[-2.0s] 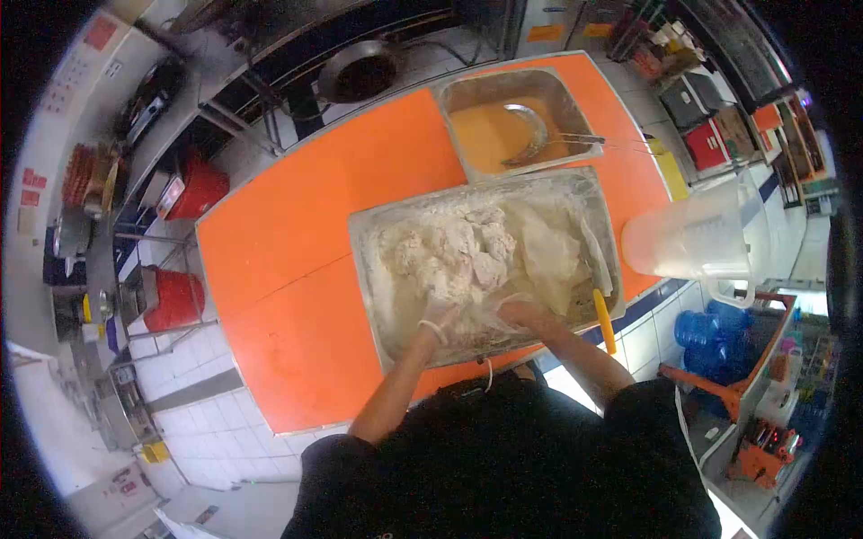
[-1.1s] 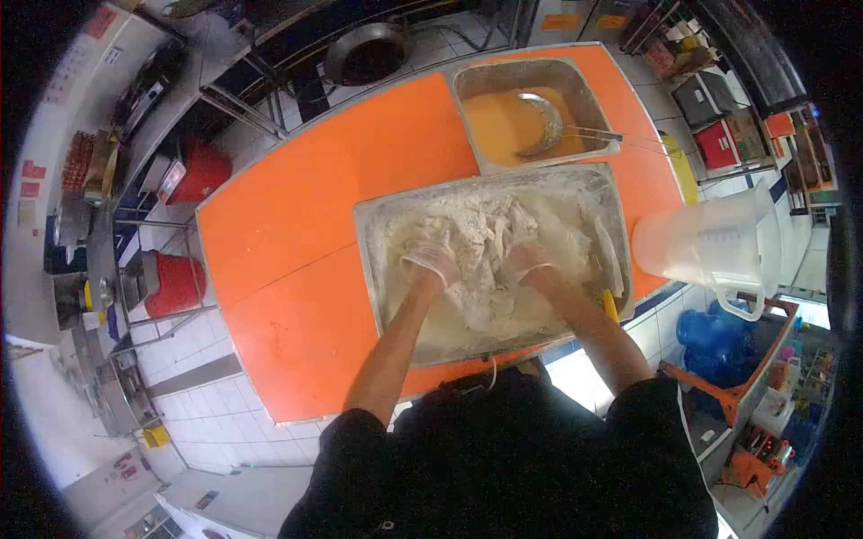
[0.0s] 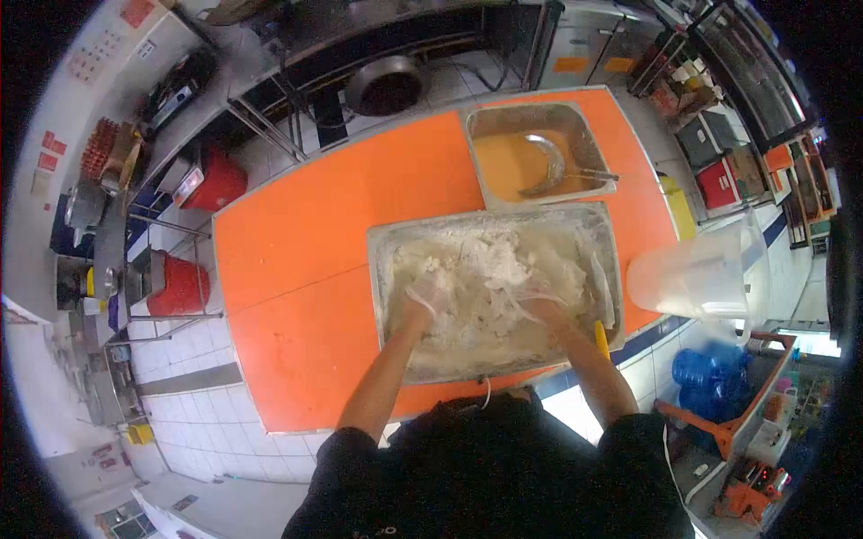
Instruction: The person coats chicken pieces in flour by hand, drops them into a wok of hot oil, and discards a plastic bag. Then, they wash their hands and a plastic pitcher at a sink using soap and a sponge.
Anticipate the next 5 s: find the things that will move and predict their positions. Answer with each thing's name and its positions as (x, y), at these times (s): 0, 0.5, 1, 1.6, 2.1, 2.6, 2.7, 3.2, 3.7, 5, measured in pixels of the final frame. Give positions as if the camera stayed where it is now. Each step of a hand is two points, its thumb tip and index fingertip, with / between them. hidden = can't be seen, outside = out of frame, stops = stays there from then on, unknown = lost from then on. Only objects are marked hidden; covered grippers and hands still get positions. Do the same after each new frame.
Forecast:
large steel flour tray: (495, 291) (488, 293) (404, 337) (281, 295) (272, 228) (284, 218) stops
left hand: (440, 288)/(431, 278) (432, 327)/(408, 303) (333, 349)/(318, 322) (249, 322)/(240, 305) (231, 279)/(233, 268) (167, 209)/(167, 201) (162, 189)/(165, 185) (230, 187)/(243, 179) (277, 215)/(295, 215) (277, 211)/(301, 207)
right hand: (505, 290)/(509, 271) (512, 365)/(509, 346) (412, 399)/(404, 380) (267, 369)/(268, 350) (275, 260)/(288, 250) (289, 180)/(296, 180) (293, 181)/(300, 184) (249, 234)/(255, 239) (266, 251)/(272, 266) (227, 235)/(232, 241)

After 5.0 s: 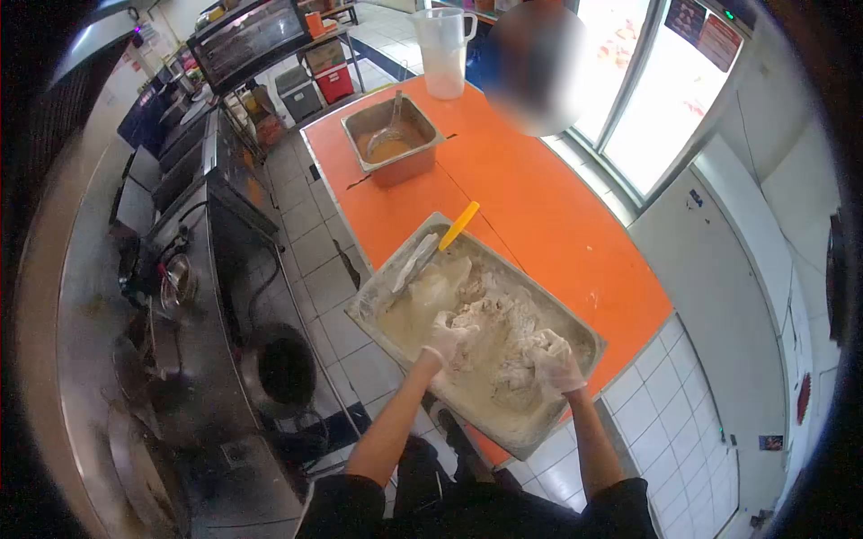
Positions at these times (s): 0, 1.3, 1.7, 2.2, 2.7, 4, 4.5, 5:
handful of floured chicken: (542, 342) (507, 354) (535, 367) (535, 343) (527, 325) (105, 506) (161, 525) (151, 528)
left hand: (474, 325)/(460, 313) (513, 321)/(508, 313) (497, 315)/(497, 304) (521, 349)/(517, 338) (444, 337)/(458, 315) (221, 507)/(220, 490) outside outside
right hand: (526, 347)/(529, 344) (504, 373)/(505, 357) (534, 375)/(533, 360) (514, 350)/(515, 334) (539, 337)/(540, 322) (103, 474)/(95, 462) (152, 500)/(151, 496) (73, 470)/(73, 469)

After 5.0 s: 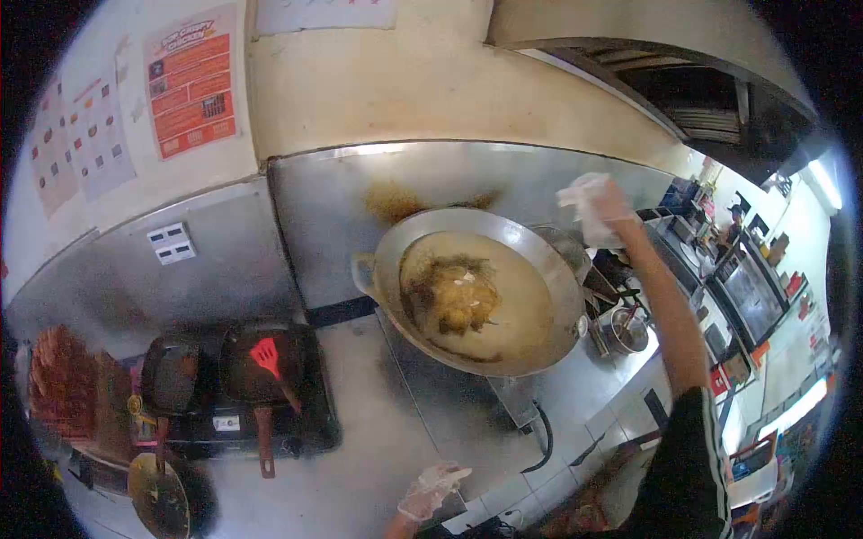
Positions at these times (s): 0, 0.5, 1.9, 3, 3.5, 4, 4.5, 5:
left hand: (454, 479)/(457, 467) (627, 465)/(626, 456) outside outside outside outside outside outside
right hand: (575, 198)/(567, 193) (752, 422)/(751, 410) outside outside outside outside outside outside

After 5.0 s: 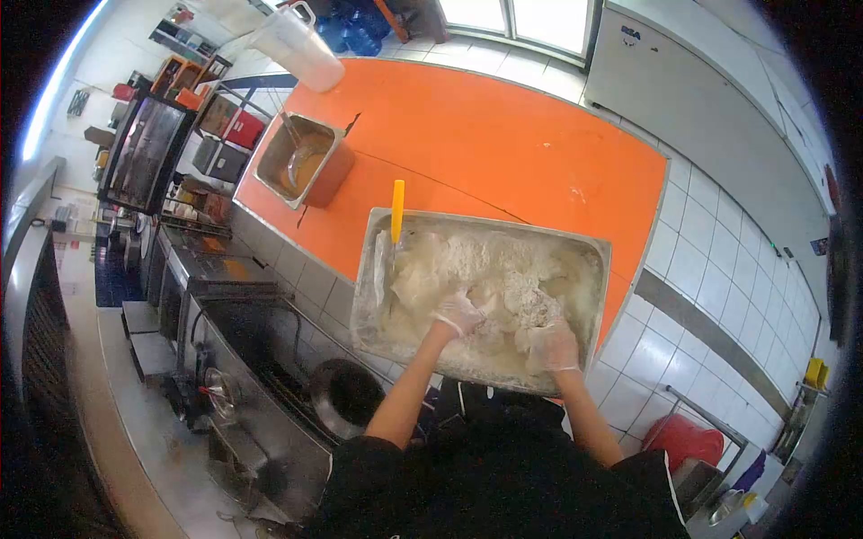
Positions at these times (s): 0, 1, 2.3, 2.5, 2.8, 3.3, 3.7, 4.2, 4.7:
handful of floured chicken: (537, 313) (552, 293) (542, 269) (509, 306) (515, 299) (380, 457) (308, 521) outside outside
handful of floured chicken: (477, 299) (470, 301) (468, 289) (480, 313) (436, 327) (324, 428) outside outside outside
left hand: (490, 312)/(491, 295) (467, 324)/(461, 284) (475, 296)/(476, 288) (483, 314)/(479, 306) (449, 328)/(446, 323) (334, 437)/(329, 430) outside outside outside
right hand: (541, 336)/(541, 327) (563, 316)/(565, 296) (525, 291)/(529, 285) (501, 311)/(498, 302) (523, 308)/(517, 286) (462, 387)/(460, 369) (287, 480)/(281, 466) outside outside

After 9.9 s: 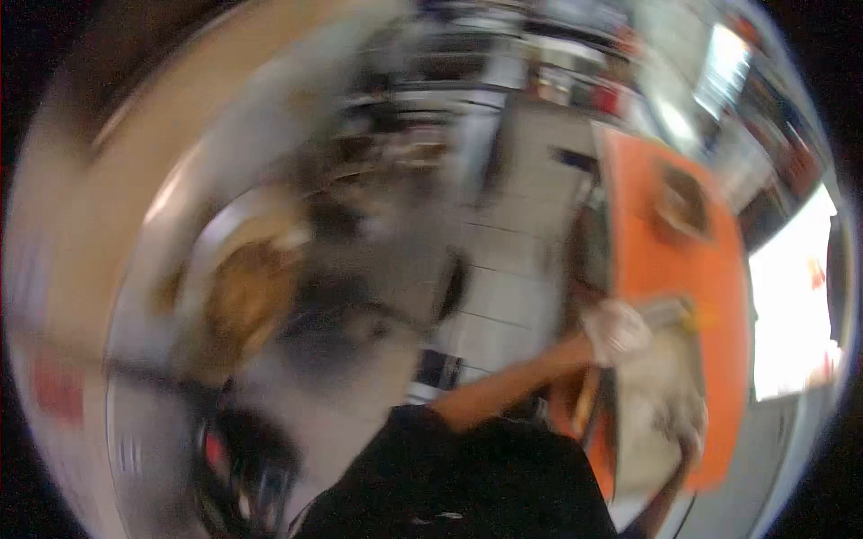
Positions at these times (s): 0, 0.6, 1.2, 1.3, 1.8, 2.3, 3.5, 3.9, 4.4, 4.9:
handful of floured chicken: (678, 415) (270, 245) (272, 254) (269, 252) hidden hidden hidden hidden hidden hidden
handful of floured chicken: (628, 327) (187, 315) (219, 271) (205, 276) hidden hidden hidden hidden hidden hidden
left hand: (637, 342)/(635, 340) (188, 298)/(191, 298) (216, 263)/(213, 262) (197, 252)/(196, 254) (163, 76)/(169, 74) (697, 394)/(696, 376) (649, 410)/(656, 406) (647, 374)/(661, 365) (612, 343)/(613, 323) (376, 440)/(389, 421)
right hand: (668, 400)/(666, 403) (238, 257)/(237, 247) (249, 249)/(245, 244) (242, 236)/(238, 231) (268, 120)/(260, 108) (673, 426)/(678, 419) (668, 421)/(667, 416) (692, 411)/(694, 406) (659, 419)/(665, 419) (653, 431)/(658, 428)

